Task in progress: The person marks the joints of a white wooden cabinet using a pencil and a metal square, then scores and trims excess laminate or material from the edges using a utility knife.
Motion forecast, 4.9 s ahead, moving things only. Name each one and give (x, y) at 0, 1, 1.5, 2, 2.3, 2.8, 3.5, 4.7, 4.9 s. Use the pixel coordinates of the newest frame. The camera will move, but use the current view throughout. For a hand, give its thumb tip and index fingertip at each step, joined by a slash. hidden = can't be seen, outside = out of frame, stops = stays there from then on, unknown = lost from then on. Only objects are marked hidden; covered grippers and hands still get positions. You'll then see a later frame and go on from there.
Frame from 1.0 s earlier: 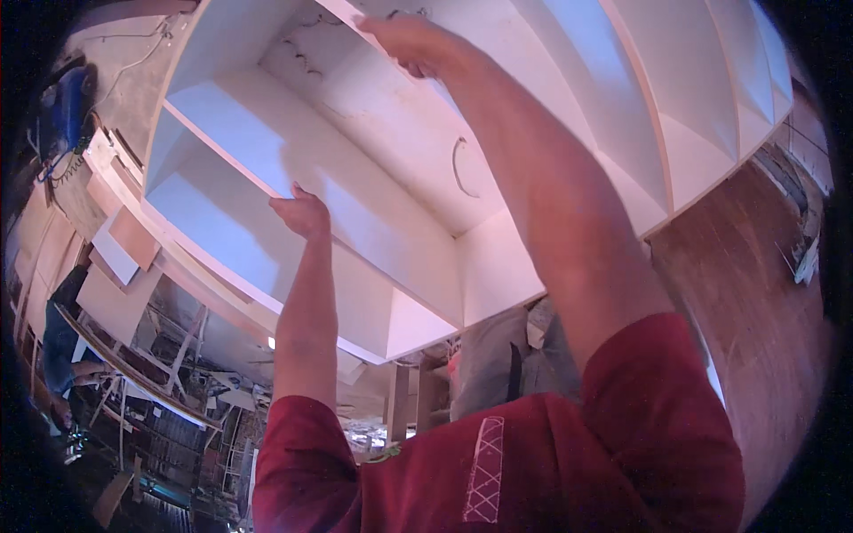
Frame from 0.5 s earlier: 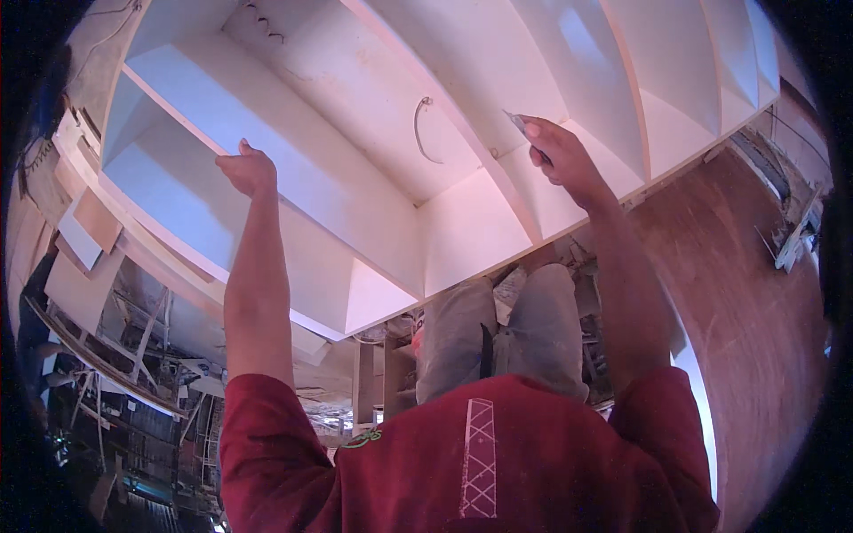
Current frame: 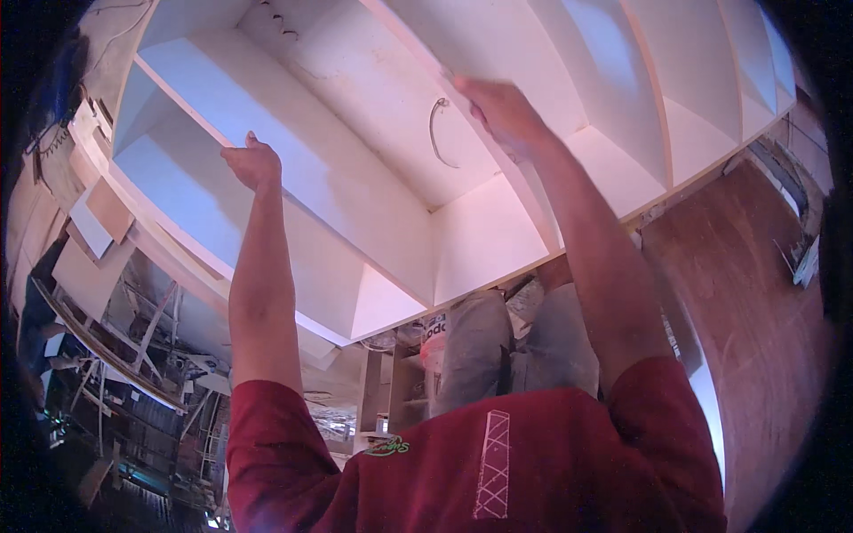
metal try square: hidden (546, 90) (574, 175) (573, 207) (569, 177) (502, 133) (509, 128) (524, 165) (521, 173)
red utility knife: (467, 96) (579, 138) (603, 215) (616, 231) (598, 222) (516, 152) (514, 149) (539, 190) (538, 198)
left hand: (248, 134)/(233, 152) (231, 129)/(223, 144) (209, 135)/(199, 139) (540, 163)/(540, 141) (534, 111)/(528, 100) (452, 109)/(465, 82) (453, 83)/(463, 70) (475, 117)/(481, 108) (476, 126)/(482, 117)
right hand: (451, 78)/(462, 106) (567, 161)/(566, 130) (605, 231)/(603, 210) (608, 238)/(617, 228) (596, 233)/(590, 205) (520, 135)/(506, 153) (519, 130)/(513, 149) (545, 175)/(529, 188) (546, 185)/(529, 193)

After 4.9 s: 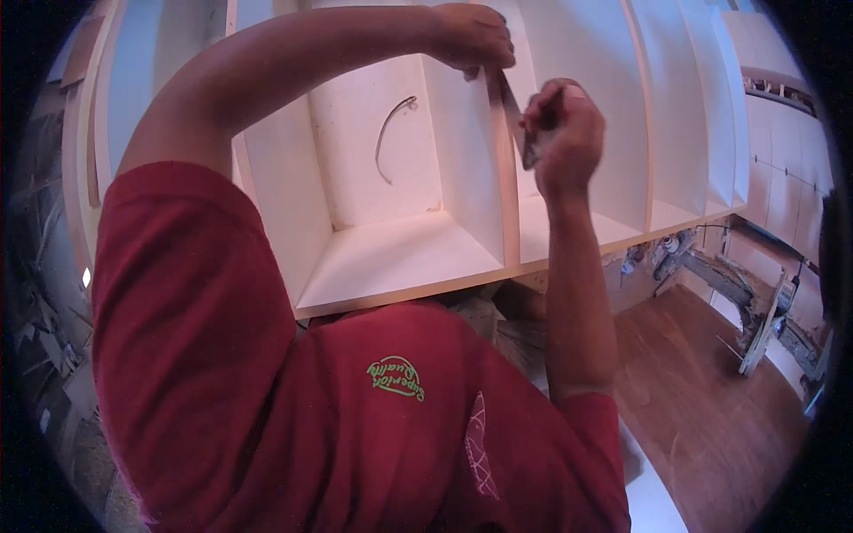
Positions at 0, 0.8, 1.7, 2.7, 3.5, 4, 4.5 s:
metal try square: (513, 116) (516, 148) (523, 198) (517, 226) (519, 245) (597, 229) (611, 219)
red utility knife: (548, 111) (547, 158) (562, 221) hidden hidden (631, 275) (641, 286)
left hand: (470, 72)/(484, 59) (473, 102)/(492, 84) (486, 148)/(499, 130) (487, 173)/(500, 161) (495, 190)/(500, 180) (488, 229)/(513, 217) (505, 225)/(511, 216)
right hand: (567, 86)/(536, 100) (576, 138)/(542, 152) (589, 202)/(549, 204) (571, 247)/(541, 241) (576, 259)/(541, 259) (648, 265)/(613, 266) (662, 285)/(639, 274)

